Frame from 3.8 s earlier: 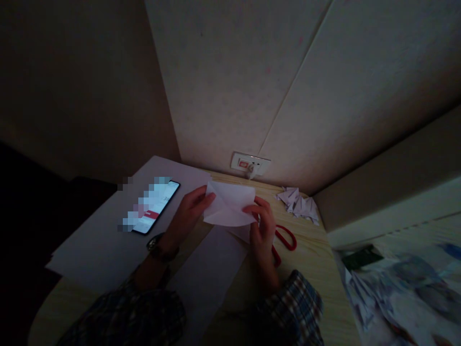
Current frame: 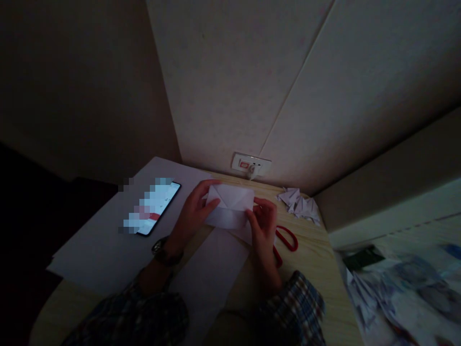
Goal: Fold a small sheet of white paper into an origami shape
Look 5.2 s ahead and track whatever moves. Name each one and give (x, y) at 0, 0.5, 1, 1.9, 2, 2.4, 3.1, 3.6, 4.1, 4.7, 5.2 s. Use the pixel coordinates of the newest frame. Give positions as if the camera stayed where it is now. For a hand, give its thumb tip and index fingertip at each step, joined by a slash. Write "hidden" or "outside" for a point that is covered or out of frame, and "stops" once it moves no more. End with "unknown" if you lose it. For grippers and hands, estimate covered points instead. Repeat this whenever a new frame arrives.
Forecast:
left hand: (222, 199)/(221, 184) (226, 208)/(226, 194) (225, 206)/(227, 200) (221, 199)/(221, 195) (220, 199)/(221, 197) (224, 203)/(225, 203) (222, 200)/(222, 202) (229, 208)/(233, 200) (235, 214)/(235, 198) (227, 205)/(230, 200) (225, 202)/(226, 197)
right hand: (248, 210)/(254, 202) (245, 210)/(247, 202) (249, 209)/(247, 209) (251, 210)/(247, 215) (251, 210)/(247, 217) (252, 209)/(248, 217) (247, 213)/(243, 210) (248, 209)/(245, 211) (258, 209)/(248, 202) (252, 208)/(259, 203) (245, 210)/(247, 209)

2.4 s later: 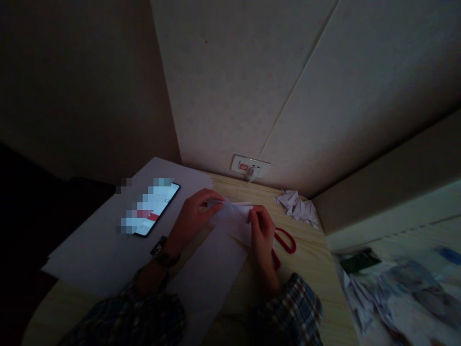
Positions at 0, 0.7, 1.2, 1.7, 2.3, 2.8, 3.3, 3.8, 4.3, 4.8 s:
small white origami paper: (230, 210) (228, 211) (230, 211) (234, 209) (234, 208) (230, 205) (232, 226) (230, 221) stops
left hand: (224, 204)/(224, 204) (221, 202)/(221, 203) (228, 210)/(232, 202) (234, 216)/(234, 199) (227, 206)/(229, 201) (224, 203)/(225, 198) (229, 210)/(229, 199) (223, 204)/(218, 198) stops
right hand: (251, 211)/(247, 219) (245, 214)/(242, 211) (247, 211)/(244, 213) (257, 211)/(247, 204) (251, 210)/(258, 205) (244, 211)/(246, 211) (246, 214)/(241, 212) (244, 214)/(246, 209) (247, 213)/(247, 212) (247, 213)/(246, 214)

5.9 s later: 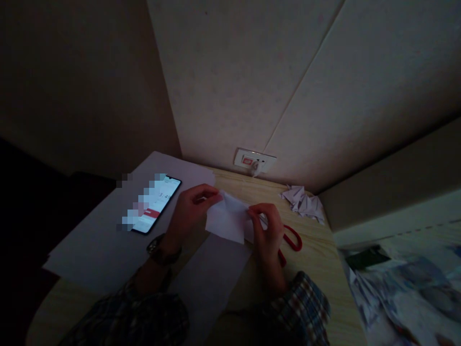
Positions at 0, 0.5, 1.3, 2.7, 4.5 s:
small white origami paper: (228, 217) (232, 221) (228, 208) (232, 204) (233, 204)
left hand: (224, 196)/(219, 198) (225, 199)/(226, 200) (222, 204)/(225, 205) (223, 195)/(226, 187) (216, 208)/(236, 195)

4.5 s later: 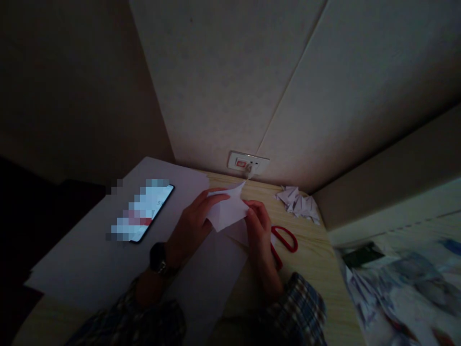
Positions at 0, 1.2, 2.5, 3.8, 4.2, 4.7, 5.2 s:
small white origami paper: (227, 208) (229, 213) (227, 217) (226, 230) (226, 235) (224, 230) (220, 207)
left hand: (209, 212)/(229, 199) (219, 217)/(234, 203) (223, 206)/(220, 208) (223, 210)/(228, 213) (229, 215)/(229, 216) (229, 213)/(226, 212) (215, 195)/(215, 199)
right hand: (247, 210)/(245, 208) (234, 217)/(240, 206) (245, 212)/(245, 212) (253, 212)/(246, 208) (238, 216)/(236, 223) (245, 213)/(242, 219) (230, 230)/(230, 208)

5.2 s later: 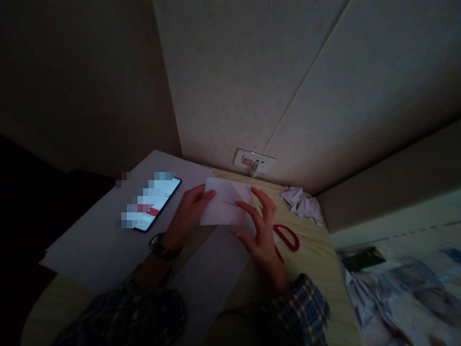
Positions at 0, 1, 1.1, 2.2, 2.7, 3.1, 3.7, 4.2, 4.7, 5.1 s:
small white origami paper: (226, 202) (235, 205) (234, 205) (233, 213) (233, 214) (233, 215) (217, 203) (234, 215) (235, 219) (234, 220)
left hand: (222, 191)/(221, 194) (232, 205)/(233, 198) (231, 204)/(232, 193) (232, 209)/(232, 210) (235, 212)/(235, 210) (235, 213)/(237, 206) (218, 196)/(216, 196) (230, 209)/(235, 206) (230, 212)/(233, 215) (227, 215)/(231, 217)
right hand: (234, 225)/(236, 203) (247, 208)/(243, 215) (248, 208)/(242, 214) (241, 213)/(241, 217) (240, 215)/(239, 218) (239, 215)/(239, 219) (263, 208)/(263, 210) (238, 214)/(238, 219) (238, 215)/(236, 219) (235, 217)/(235, 221)

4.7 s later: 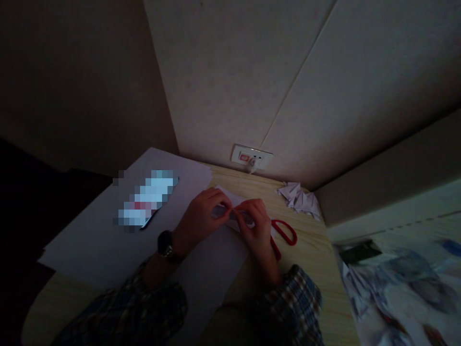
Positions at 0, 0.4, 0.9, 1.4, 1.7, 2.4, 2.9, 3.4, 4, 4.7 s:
small white origami paper: (232, 214) (231, 215) (230, 217) (200, 195) (233, 212) (232, 208) (232, 206) (227, 203) (227, 209) (226, 208)
left hand: (227, 208)/(230, 211) (224, 211)/(229, 212) (222, 212)/(225, 215) (210, 193)/(212, 191) (229, 206)/(231, 208) (219, 199)/(220, 194) (225, 200)/(223, 199) (220, 194)/(222, 196) (225, 199)/(226, 191) (218, 196)/(220, 190)
right hand: (235, 211)/(233, 215) (232, 212)/(233, 217) (235, 212)/(237, 218) (250, 205)/(251, 211) (239, 208)/(240, 214) (249, 207)/(250, 213) (256, 205)/(246, 200) (246, 205)/(239, 206) (245, 205)/(242, 210) (235, 209)/(234, 200)

